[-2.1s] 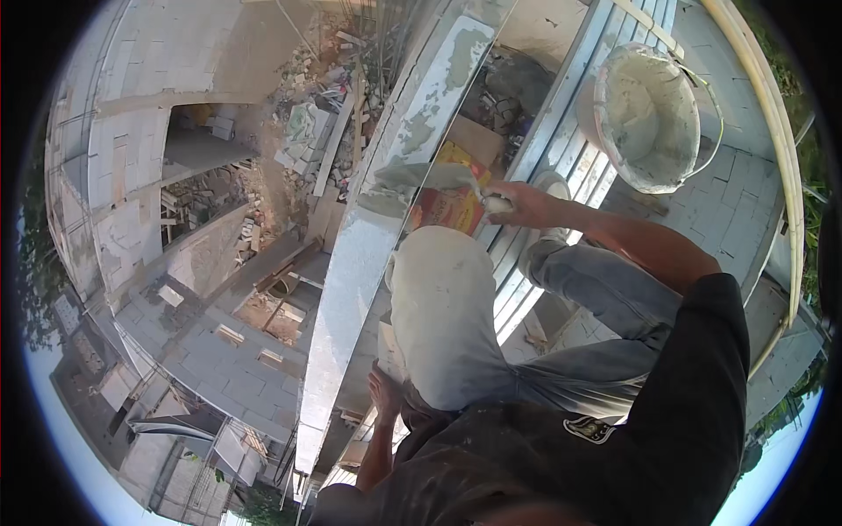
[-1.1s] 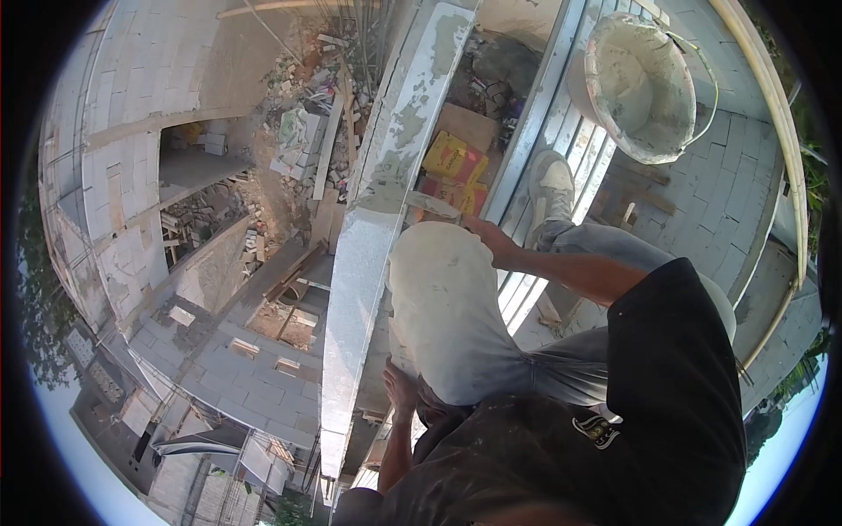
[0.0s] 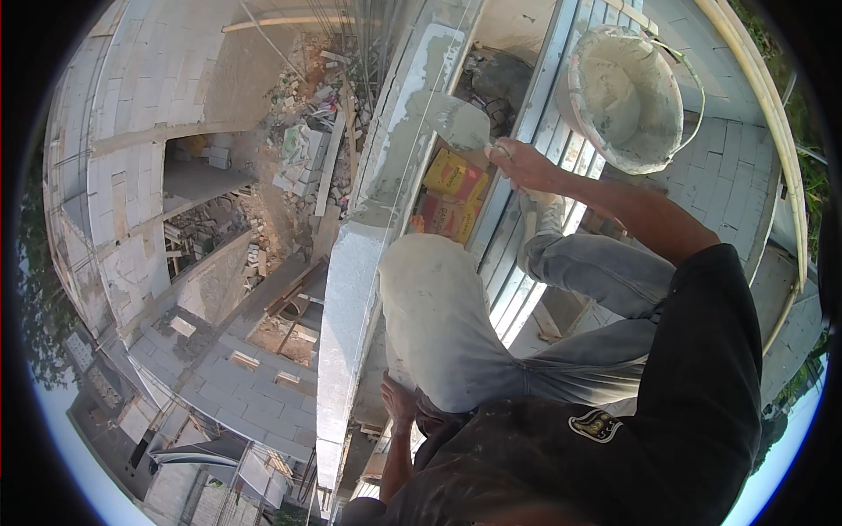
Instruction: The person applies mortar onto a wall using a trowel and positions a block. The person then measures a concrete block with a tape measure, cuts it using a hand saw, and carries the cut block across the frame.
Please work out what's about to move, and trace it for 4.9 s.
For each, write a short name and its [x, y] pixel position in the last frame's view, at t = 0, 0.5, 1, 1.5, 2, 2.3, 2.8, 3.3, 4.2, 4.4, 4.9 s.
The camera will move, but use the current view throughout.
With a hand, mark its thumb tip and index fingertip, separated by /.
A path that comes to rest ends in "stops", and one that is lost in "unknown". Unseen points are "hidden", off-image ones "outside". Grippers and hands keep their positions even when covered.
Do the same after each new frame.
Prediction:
steel trowel with wooden handle: [466, 128] [445, 120] [589, 108] [649, 123] [638, 141] stops
light grey concrete block: [397, 362] [397, 362] [397, 362] [397, 362] [392, 357] [393, 355] [386, 383] [283, 385] [301, 66] [329, 59] [349, 48]
left hand: [419, 386]/[383, 370] [418, 387]/[384, 370] [419, 388]/[385, 373] [412, 386]/[380, 369] [416, 396]/[372, 381] [416, 390]/[374, 373] [414, 443]/[360, 420] [349, 507]/[258, 473] [296, 30]/outside [347, 15]/outside outside
right hand: [489, 153]/[492, 155] [470, 137]/[472, 147] [628, 154]/[633, 153] [674, 169]/[673, 139] [662, 122]/[666, 93] [673, 120]/[670, 117] [677, 127]/[672, 121] [672, 120]/[666, 113] [666, 114]/[664, 107] stops

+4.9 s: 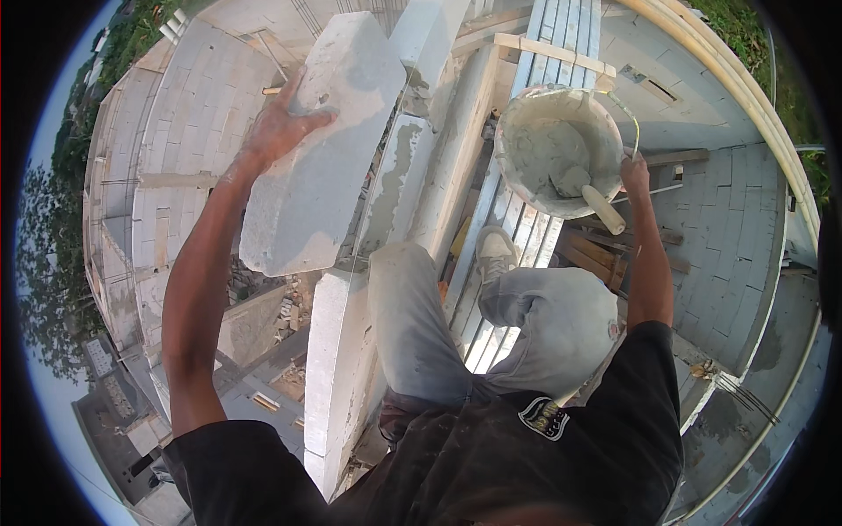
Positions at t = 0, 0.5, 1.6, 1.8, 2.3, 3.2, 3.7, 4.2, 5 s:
light grey concrete block: [326, 147] [347, 168] [378, 165] [378, 166] [382, 166] [365, 191] [368, 195] [368, 191] [375, 185]
left hand: [333, 116]/[301, 70] [354, 139]/[317, 93] [384, 156]/[357, 109] [383, 157]/[357, 111] [391, 155]/[362, 113] [343, 272]/[319, 246] [368, 285]/[329, 242] [361, 273]/[327, 240] [365, 274]/[331, 241]

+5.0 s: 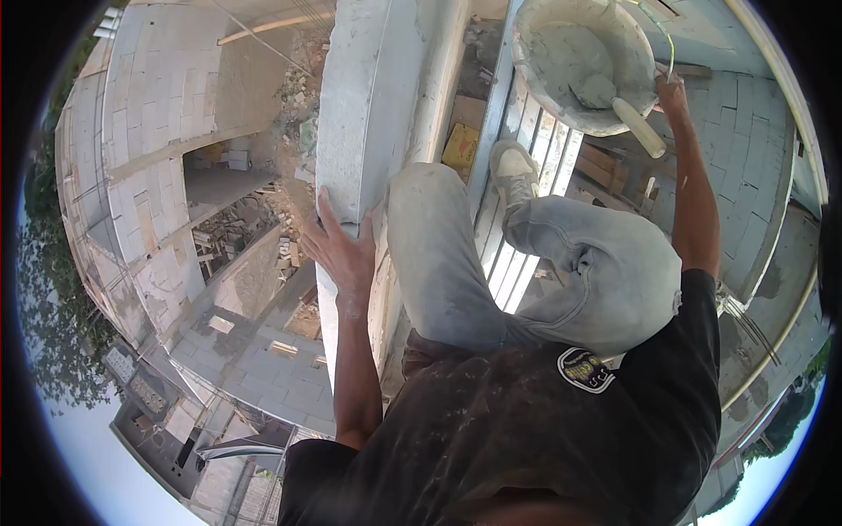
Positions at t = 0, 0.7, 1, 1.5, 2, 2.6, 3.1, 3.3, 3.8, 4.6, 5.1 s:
steel trowel with wooden handle: [605, 97] [605, 97] [605, 97] [605, 97] [605, 97] [598, 94] [621, 74] [615, 75] [604, 76] [588, 53] [580, 61]
light grey concrete block: [362, 112] [368, 78] [367, 78] [365, 75] [373, 77] [366, 84] [366, 87] [369, 82] [366, 82] [369, 73] [333, 92]
left hand: [368, 217]/[321, 189] [387, 127]/[344, 83] [370, 102]/[355, 55] [369, 104]/[355, 59] [364, 132]/[326, 98] [370, 202]/[337, 168] [369, 198]/[338, 165] [364, 196]/[336, 165] [364, 135]/[330, 98] [381, 105]/[318, 63] [328, 101]/[273, 78]
right hand: [655, 71]/[651, 63] [650, 72]/[646, 65] [647, 72]/[644, 66] [646, 71]/[643, 66] [651, 73]/[647, 68] [624, 128]/[626, 107] [670, 122]/[667, 108] [657, 119]/[654, 99] [640, 115]/[633, 92] [575, 95]/[573, 62] [581, 107]/[577, 74]

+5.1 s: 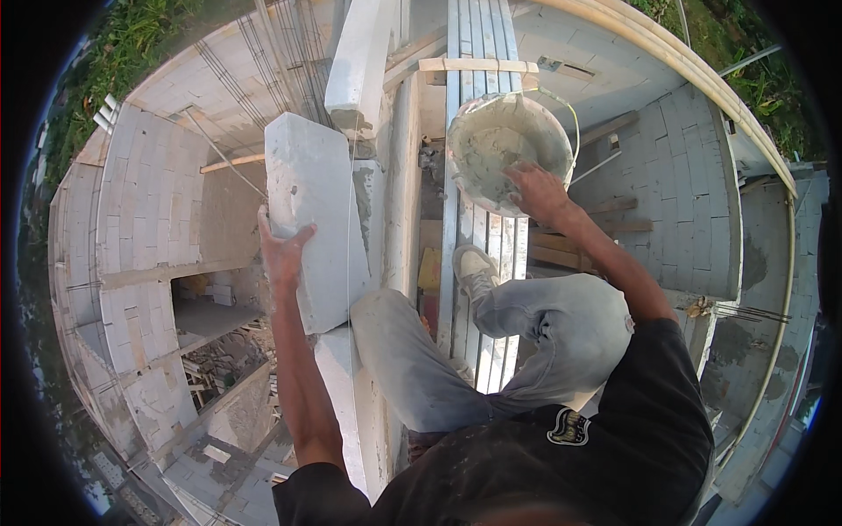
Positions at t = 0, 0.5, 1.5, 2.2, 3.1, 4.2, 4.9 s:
steel trowel with wooden handle: [505, 158] [499, 172] [520, 161] [531, 149] [498, 169] [376, 215] [374, 246]
light grey concrete block: [316, 221] [257, 240] [326, 228] [367, 228] [389, 223] [269, 404] [281, 402]
left hand: [313, 229]/[266, 208] [249, 256]/[212, 254] [306, 227]/[337, 187] [369, 230]/[401, 223] [389, 219]/[414, 200] [278, 365]/[294, 356] [289, 368]/[307, 358]
right hand: [514, 196]/[505, 170] [486, 212]/[478, 179] [539, 219]/[513, 160] [556, 165]/[558, 157] [534, 212]/[535, 201] [404, 236]/[402, 243] [413, 259]/[412, 258]

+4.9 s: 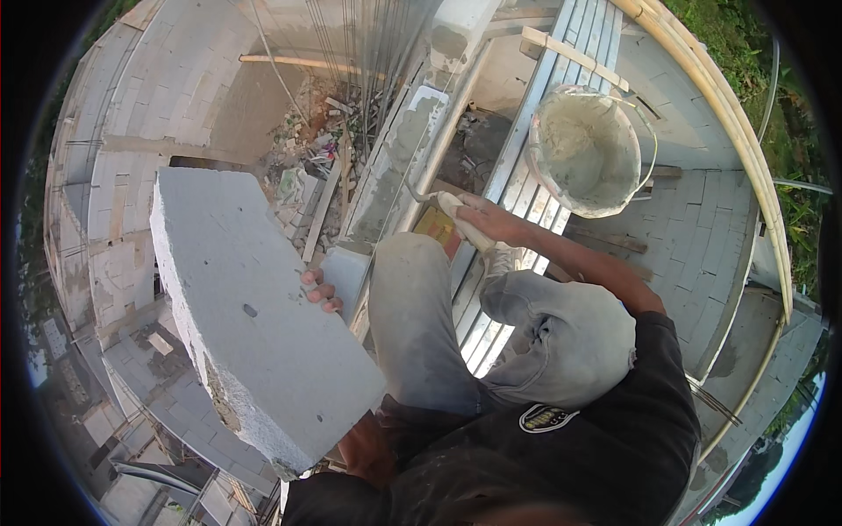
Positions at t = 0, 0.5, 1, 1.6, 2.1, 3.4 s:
steel trowel with wooden handle: [410, 181] [436, 109] [433, 200] [444, 216] [613, 161] [602, 168]
right hand: [457, 210]/[452, 209] [483, 129]/[465, 121] [487, 233]/[477, 208] [492, 243]/[495, 222] [643, 199]/[646, 187] [617, 212]/[623, 213]

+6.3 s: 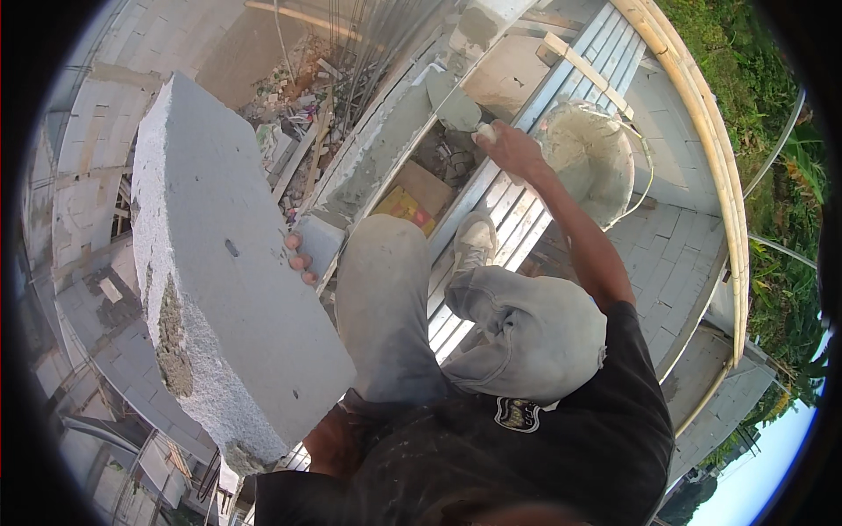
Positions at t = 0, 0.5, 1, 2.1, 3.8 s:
steel trowel with wooden handle: [458, 110] [392, 213] [601, 178] [528, 174] [600, 194]
right hand: [474, 140]/[493, 137] [429, 236]/[435, 213] [619, 206]/[623, 193] [561, 216]/[566, 206] [614, 227]/[619, 223]

